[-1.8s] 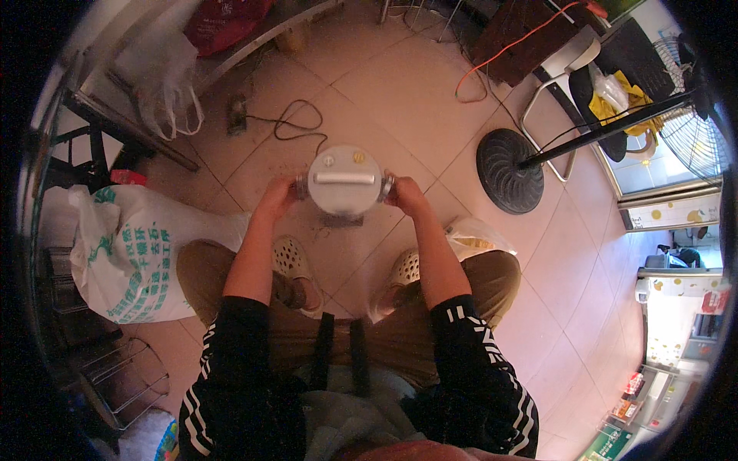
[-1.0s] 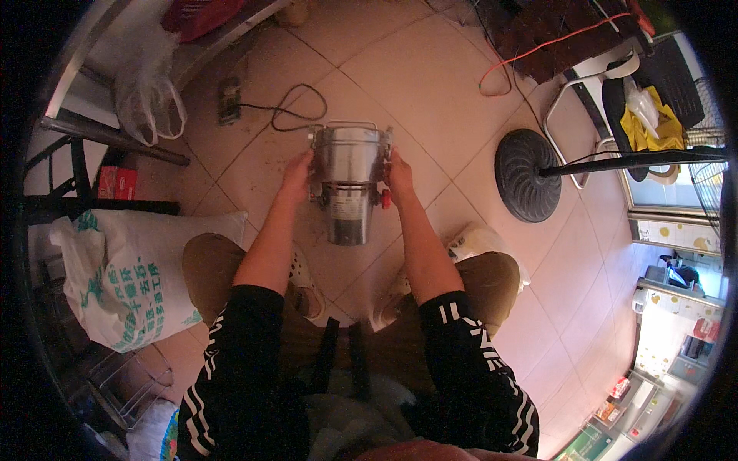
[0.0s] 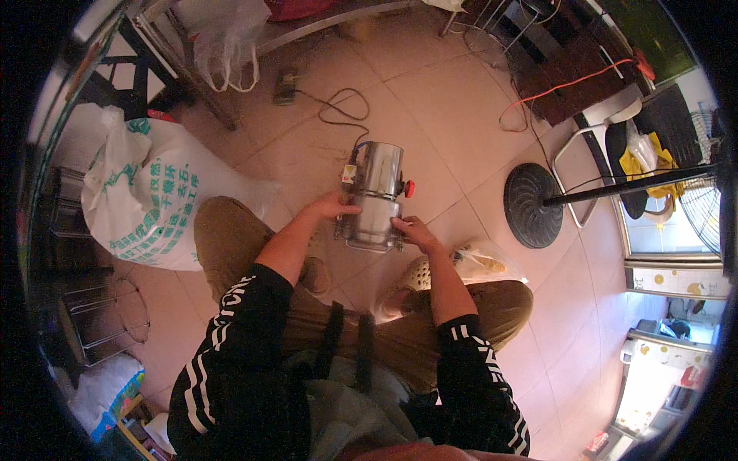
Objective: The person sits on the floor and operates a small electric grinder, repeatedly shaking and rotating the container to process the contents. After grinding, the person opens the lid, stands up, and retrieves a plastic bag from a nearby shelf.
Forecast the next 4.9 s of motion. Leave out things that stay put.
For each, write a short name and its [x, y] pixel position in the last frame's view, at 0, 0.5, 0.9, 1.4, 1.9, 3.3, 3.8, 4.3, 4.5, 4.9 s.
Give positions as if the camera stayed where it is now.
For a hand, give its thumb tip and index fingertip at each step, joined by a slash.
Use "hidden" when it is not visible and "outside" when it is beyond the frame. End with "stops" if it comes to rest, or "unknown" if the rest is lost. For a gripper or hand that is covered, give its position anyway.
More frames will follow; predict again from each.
stainless steel electric grinder: [377, 196] [378, 196] [381, 178] [381, 171] [386, 182] [380, 180] [379, 172] [383, 177] [380, 189] [376, 196]
round steel grinder lid with handle: [370, 244] [377, 228] [393, 155] [389, 131] [391, 172] [386, 157] [388, 132] [391, 157] [381, 191] [365, 234]
left hand: [359, 211]/[348, 204] [360, 186]/[358, 189] [348, 140]/[357, 149] [352, 136]/[357, 145] [342, 148]/[350, 155] [343, 143]/[351, 151] [348, 139]/[351, 143] [342, 141]/[351, 150] [345, 163]/[349, 171] [349, 201]/[343, 204]
right hand: [394, 220]/[399, 223] [416, 199]/[411, 217] [439, 162]/[425, 166] [427, 153]/[415, 162] [434, 175]/[420, 180] [435, 164]/[417, 175] [423, 154]/[412, 165] [433, 171]/[422, 178] [421, 189]/[412, 194] [400, 212]/[395, 224]

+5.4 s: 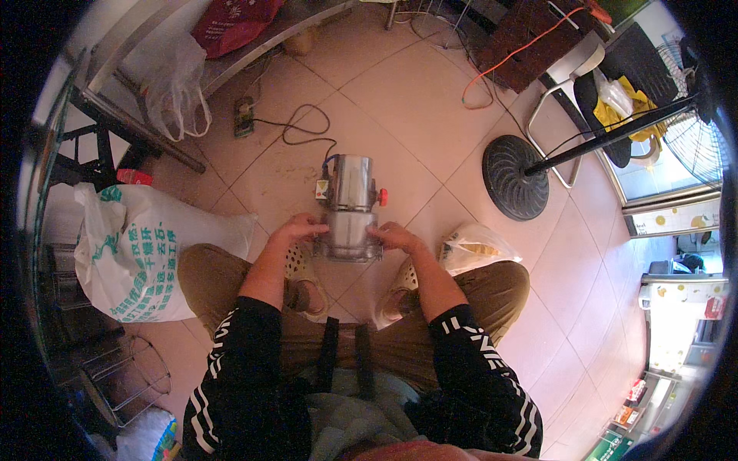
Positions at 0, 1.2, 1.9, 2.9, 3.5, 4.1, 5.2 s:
stainless steel electric grinder: [351, 207] [351, 181] [350, 208] [350, 189] [351, 181] [352, 204] [348, 190]
round steel grinder lid with handle: [348, 254] [355, 139] [347, 236] [352, 173] [354, 140] [357, 205] [348, 180]
left hand: [327, 229]/[318, 231] [311, 147]/[320, 156] [318, 201]/[318, 207] [303, 162]/[314, 167] [314, 149]/[322, 156] [316, 183]/[322, 187] [303, 168]/[311, 173]
right hand: [368, 229]/[374, 240] [393, 156]/[383, 169] [382, 208]/[377, 221] [403, 167]/[387, 184] [394, 156]/[383, 169] [402, 190]/[390, 202] [401, 167]/[385, 187]

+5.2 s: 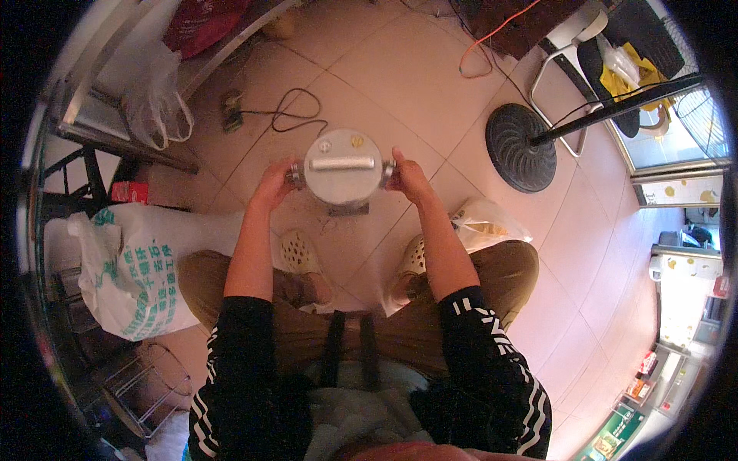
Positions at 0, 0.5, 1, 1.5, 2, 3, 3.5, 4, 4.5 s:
round steel grinder lid with handle: [343, 166] [340, 120] [346, 157] [354, 239] [353, 238] [339, 120] [340, 120] [349, 200] [353, 237]
left hand: [293, 159]/[303, 162] [299, 137]/[308, 140] [290, 155]/[300, 157] [325, 208]/[319, 211] [327, 207]/[320, 212] [304, 143]/[310, 145] [297, 141]/[305, 144] [309, 184]/[314, 190] [331, 214]/[320, 214]
right hand: [397, 147]/[383, 169] [385, 130]/[374, 145] [404, 148]/[386, 162] [373, 215]/[380, 218] [373, 210]/[384, 217] [380, 128]/[375, 144] [387, 126]/[377, 140] [389, 172]/[384, 181] [367, 219]/[380, 214]

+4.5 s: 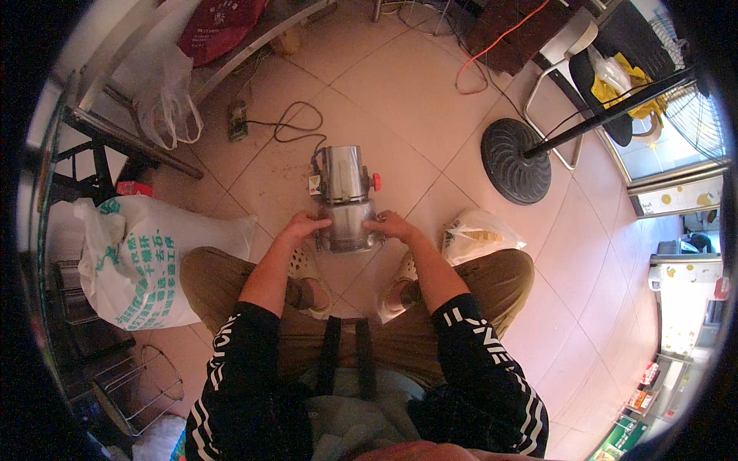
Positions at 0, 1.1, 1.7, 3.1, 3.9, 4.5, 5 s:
stainless steel electric grinder: [346, 198] [344, 171] [344, 172] [345, 189] stops
round steel grinder lid with handle: [351, 244] [340, 128] [341, 127] [340, 175] [340, 166] stops
left hand: [330, 221]/[320, 222] [300, 147]/[309, 150] [310, 149]/[315, 151] [304, 165]/[309, 165] [301, 158]/[303, 162] [298, 158]/[301, 165] [311, 151]/[312, 142]
right hand: [365, 227]/[377, 224] [385, 140]/[376, 154] [380, 139]/[374, 156] [380, 176]/[385, 176] [407, 128]/[398, 126] [386, 170]/[387, 164] [385, 174]/[382, 168]

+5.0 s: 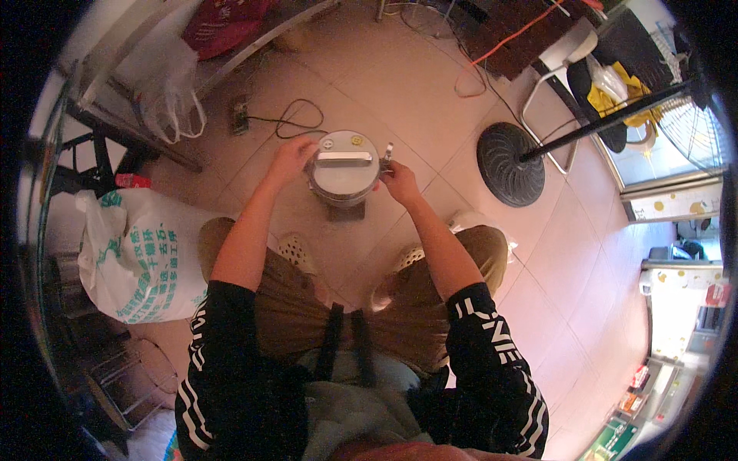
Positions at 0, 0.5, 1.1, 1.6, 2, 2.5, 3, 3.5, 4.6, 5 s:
left hand: [315, 149]/[315, 140] [376, 168]/[382, 156] [381, 176]/[385, 164] [390, 158]/[394, 155] [358, 146]/[372, 140] [356, 152]/[366, 146] [305, 177]/[304, 170] [317, 168]/[317, 159] [313, 162]/[315, 157] [309, 164]/[311, 160]
right hand: [384, 173]/[381, 167] [379, 177]/[376, 174] [372, 178]/[372, 173] [370, 178]/[370, 176] [374, 177]/[372, 173] [378, 175]/[377, 173] [372, 145]/[375, 133] [306, 154]/[308, 145] [359, 163]/[350, 143] [348, 162]/[340, 147]

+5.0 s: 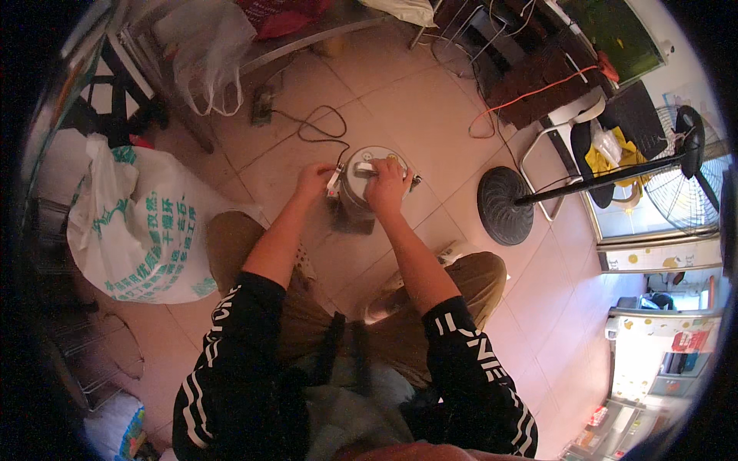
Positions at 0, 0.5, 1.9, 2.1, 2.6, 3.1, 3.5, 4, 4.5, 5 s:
stainless steel electric grinder: [361, 201] [364, 196] [378, 199] stops
round steel grinder lid with handle: [371, 174] [371, 174] [376, 184] [375, 186] [380, 187] [382, 189] [381, 181] [387, 183] [384, 180] [377, 182]
left hand: [334, 172]/[337, 169] [330, 170]/[333, 168] [393, 161]/[384, 162] [393, 170]/[380, 170] [399, 172]/[381, 168] [400, 167]/[394, 160] [393, 164]/[383, 159] [397, 170]/[378, 161] [398, 163]/[376, 157] [381, 195]/[383, 155]
right hand: [379, 180]/[374, 163] [391, 185]/[389, 174] [371, 221]/[372, 217] [372, 220]/[371, 217] [376, 223]/[375, 216] [372, 221]/[373, 216] [361, 212]/[360, 208] [370, 218]/[368, 215] [369, 222]/[368, 217] [379, 241]/[378, 235]

